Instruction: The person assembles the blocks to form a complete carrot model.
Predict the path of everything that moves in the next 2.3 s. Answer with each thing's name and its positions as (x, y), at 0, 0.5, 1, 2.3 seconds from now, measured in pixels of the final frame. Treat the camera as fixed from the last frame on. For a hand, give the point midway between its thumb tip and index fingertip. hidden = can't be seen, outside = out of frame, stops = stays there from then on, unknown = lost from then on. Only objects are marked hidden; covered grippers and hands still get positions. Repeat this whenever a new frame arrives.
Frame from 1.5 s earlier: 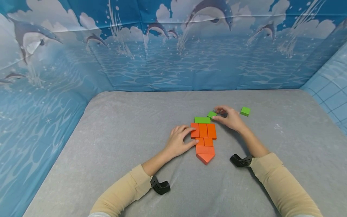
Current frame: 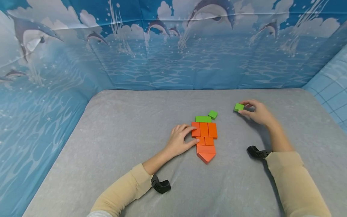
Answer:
small green cube block: (239, 107) (209, 106) (195, 110) (193, 114)
right hand: (244, 107) (214, 106) (201, 110) (200, 112)

